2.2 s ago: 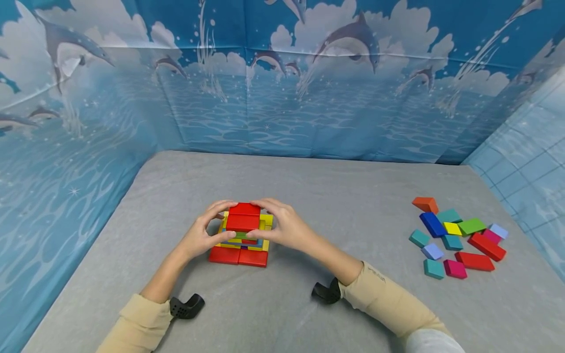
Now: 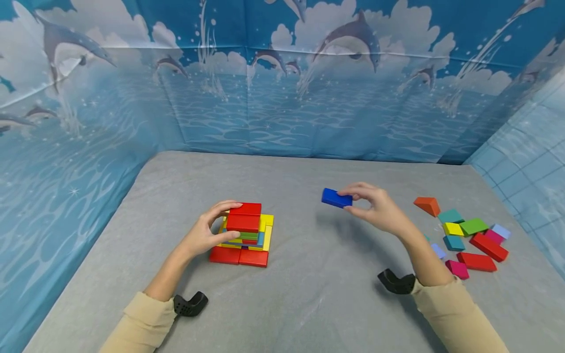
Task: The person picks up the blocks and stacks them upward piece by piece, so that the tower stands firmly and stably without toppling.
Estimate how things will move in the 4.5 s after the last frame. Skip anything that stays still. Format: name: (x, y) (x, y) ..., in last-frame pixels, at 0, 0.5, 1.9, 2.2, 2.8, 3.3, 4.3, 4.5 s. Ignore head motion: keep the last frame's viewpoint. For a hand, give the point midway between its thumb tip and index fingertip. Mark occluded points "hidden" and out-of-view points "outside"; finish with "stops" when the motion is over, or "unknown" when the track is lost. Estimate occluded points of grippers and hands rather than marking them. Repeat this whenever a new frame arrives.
dark blue rectangular block: (336, 198) (259, 205) (246, 205) stops
red rectangular block: (477, 262) (477, 262) (477, 262) (477, 262) (468, 248) (331, 211) (243, 219) (243, 219)
right hand: (351, 203) (273, 207) (453, 218) (489, 255) (476, 249) (344, 214) (256, 221) (259, 213)

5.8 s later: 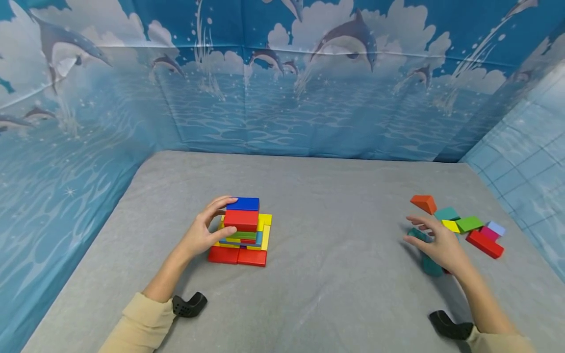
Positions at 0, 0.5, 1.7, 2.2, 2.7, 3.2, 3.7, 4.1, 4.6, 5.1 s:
teal square block: (418, 235) (411, 231) (235, 199) stops
lavender square block: (431, 250) (431, 250) (431, 250) (431, 250) (431, 249) (431, 248) (369, 207) (274, 201) (251, 199) (251, 199)
right hand: (412, 228) (416, 229) (244, 198) (264, 195) (391, 224) (432, 245) (374, 208) (280, 202) (256, 200) (296, 198)

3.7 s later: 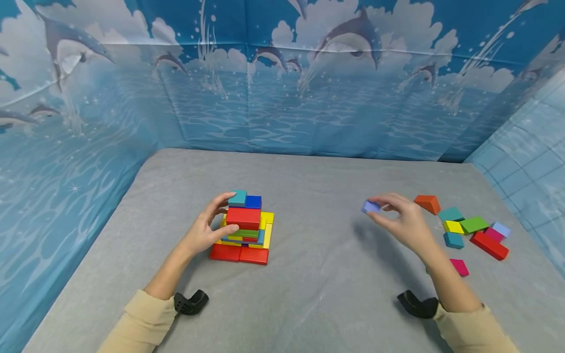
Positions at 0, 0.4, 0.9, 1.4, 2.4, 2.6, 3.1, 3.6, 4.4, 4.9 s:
lavender square block: (372, 207) (276, 200) (253, 198) stops
teal square block: (435, 267) (435, 267) (435, 267) (435, 267) (435, 266) (427, 260) (324, 205) (240, 209) (233, 209) (235, 210)
right hand: (377, 208) (282, 201) (258, 199) (298, 197) (437, 267) (431, 259) (330, 209) (247, 212) (244, 213) (366, 204)

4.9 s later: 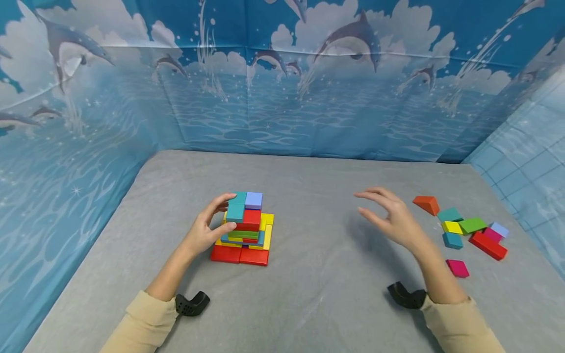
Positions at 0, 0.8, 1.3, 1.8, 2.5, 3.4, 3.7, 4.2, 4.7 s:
magenta square block: (457, 268) (453, 265) (344, 216) (262, 212) (252, 213) stops
teal-blue cube: (453, 240) (453, 240) (453, 240) (453, 240) (453, 240) hidden hidden (436, 235) (320, 194)
right hand: (366, 205) (459, 266) (353, 219) (270, 215) (259, 216) (400, 197) (449, 229) (441, 235) (326, 197)

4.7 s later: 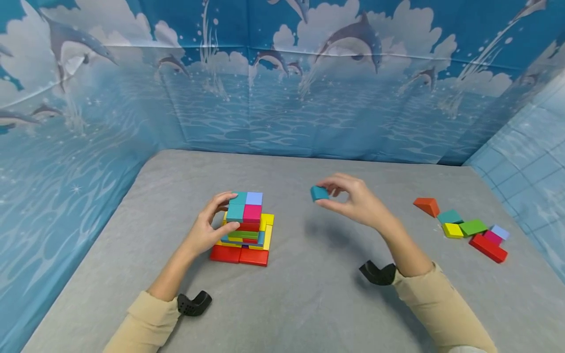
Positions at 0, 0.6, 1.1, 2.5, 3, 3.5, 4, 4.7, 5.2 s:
teal-blue cube: (320, 193) (242, 193) stops
yellow cube: (453, 230) (453, 230) (453, 230) (450, 228) (346, 191) (260, 192) (254, 192) stops
right hand: (326, 196) (250, 194) (246, 195) (453, 228) (352, 194) (264, 195) (257, 196) (389, 176) (510, 219)

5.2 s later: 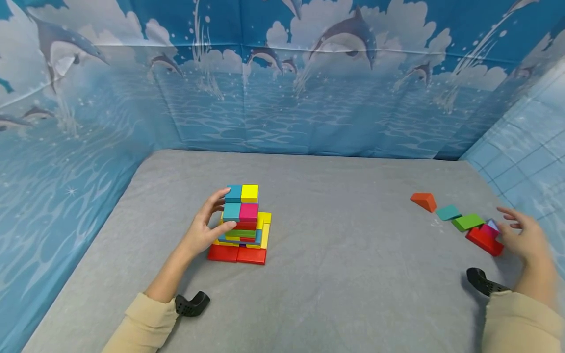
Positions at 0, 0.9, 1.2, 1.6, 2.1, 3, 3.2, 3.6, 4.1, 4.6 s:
lavender cube: (493, 225) (495, 210) (396, 170) (292, 186) (234, 208) stops
right hand: (506, 213) (506, 209) (409, 173) (305, 188) (247, 210) (243, 212) (266, 203) (399, 187) (502, 225) (504, 229)

